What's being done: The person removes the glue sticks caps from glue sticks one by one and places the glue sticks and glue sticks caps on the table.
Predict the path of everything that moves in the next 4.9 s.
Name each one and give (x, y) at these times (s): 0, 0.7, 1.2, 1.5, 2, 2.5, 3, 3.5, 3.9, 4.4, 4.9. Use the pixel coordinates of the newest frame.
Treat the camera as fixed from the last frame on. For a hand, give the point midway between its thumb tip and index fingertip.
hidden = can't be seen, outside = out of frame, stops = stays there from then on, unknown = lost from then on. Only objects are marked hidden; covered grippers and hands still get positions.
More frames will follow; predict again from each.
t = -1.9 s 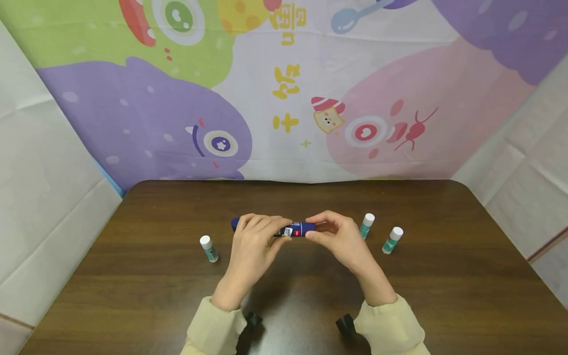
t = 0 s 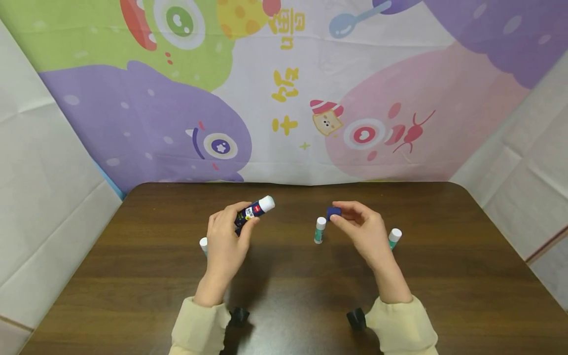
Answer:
dark blue glue stick: (255, 211) (258, 216) (264, 221) (267, 225) (270, 230) (273, 236) (273, 237) stops
dark blue glue stick cap: (334, 214) (335, 218) (335, 222) (336, 224) (335, 228) (334, 234) (334, 238) (335, 240) (335, 243) stops
left hand: (254, 210) (260, 212) (265, 218) (268, 221) (271, 225) (273, 231) stops
right hand: (328, 208) (328, 212) (328, 216) (328, 219) (328, 223) (327, 230) (327, 233) (327, 236) (327, 239) stops

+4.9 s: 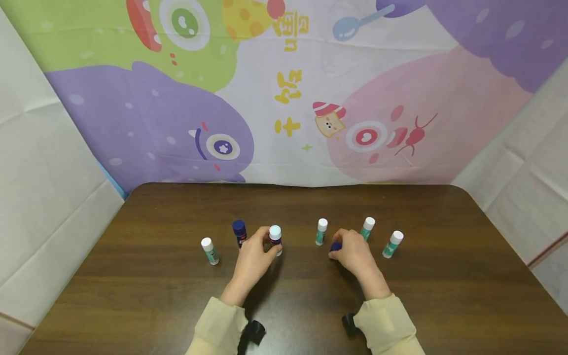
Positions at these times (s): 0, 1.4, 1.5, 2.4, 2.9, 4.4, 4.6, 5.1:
green and white glue stick: (320, 236) (312, 229) (310, 228) (296, 231) stops
white glue stick cap: (322, 223) (324, 224) (323, 224) (315, 226) (312, 228) stops
left hand: (276, 235) (284, 228) (286, 228) (287, 225) (290, 230) stops
right hand: (327, 243) (316, 221) (316, 220) (311, 223) (309, 224) stops

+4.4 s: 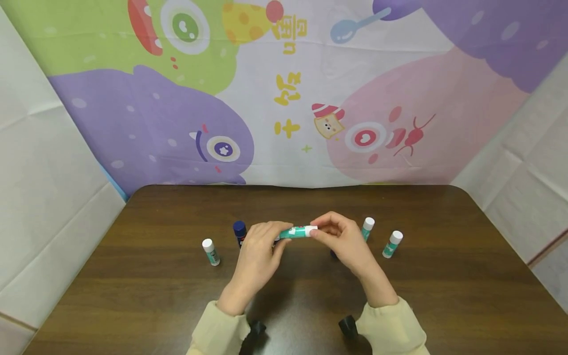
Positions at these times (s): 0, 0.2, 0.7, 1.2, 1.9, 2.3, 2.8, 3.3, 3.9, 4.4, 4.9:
green and white glue stick: (293, 233) (293, 233) (293, 233) (292, 233) (290, 234) (290, 234) (290, 233) (290, 230) (277, 218) (270, 221) (270, 231)
left hand: (289, 230) (288, 230) (288, 231) (288, 231) (288, 233) (288, 233) (287, 232) (284, 230) (274, 222) (271, 224) (269, 233)

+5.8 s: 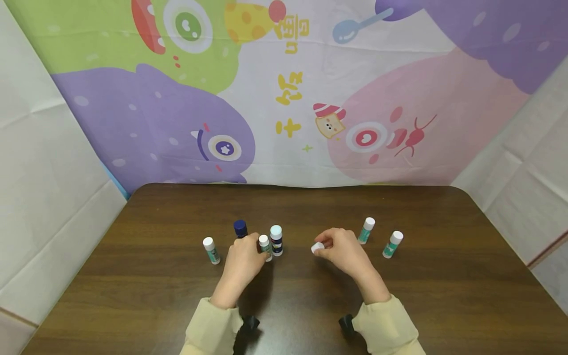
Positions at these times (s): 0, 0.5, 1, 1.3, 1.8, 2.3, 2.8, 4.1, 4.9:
dark blue glue stick: (242, 235) (242, 235) (242, 235) (242, 235) (242, 235) (242, 235) (242, 235) (242, 238) (257, 225)
dark blue glue stick cap: (240, 226) (240, 226) (240, 226) (240, 226) (240, 226) (240, 226) (240, 226) (241, 225) (263, 212)
left hand: (262, 248) (259, 249) (259, 249) (260, 249) (261, 249) (261, 250) (250, 250) (244, 235) (255, 224)
right hand: (311, 243) (312, 248) (313, 251) (314, 252) (314, 254) (314, 254) (311, 248) (307, 230) (299, 218)

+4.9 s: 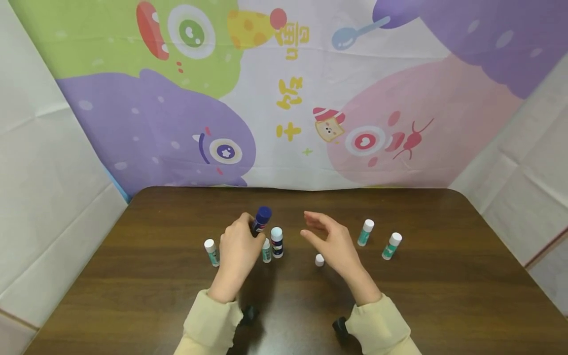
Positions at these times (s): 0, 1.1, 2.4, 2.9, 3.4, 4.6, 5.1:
dark blue glue stick: (258, 227) (280, 230) (280, 224) stops
dark blue glue stick cap: (264, 214) (297, 226) (307, 225) (308, 225) stops
left hand: (256, 226) (273, 229) (278, 221) (279, 223) stops

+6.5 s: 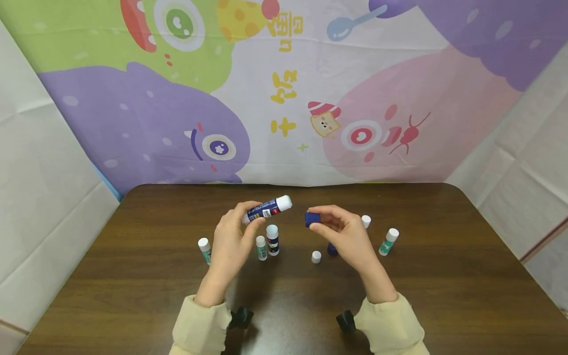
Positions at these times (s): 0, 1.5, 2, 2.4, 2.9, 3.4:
dark blue glue stick: (268, 209) (242, 199) (243, 203) (242, 208) (244, 216) (249, 224)
dark blue glue stick cap: (312, 220) (306, 227) (300, 233) (297, 240) (297, 249) (297, 254)
left hand: (260, 210) (244, 201) (246, 204) (246, 207) (246, 215) (249, 223)
right hand: (307, 216) (301, 221) (295, 228) (291, 235) (290, 244) (288, 250)

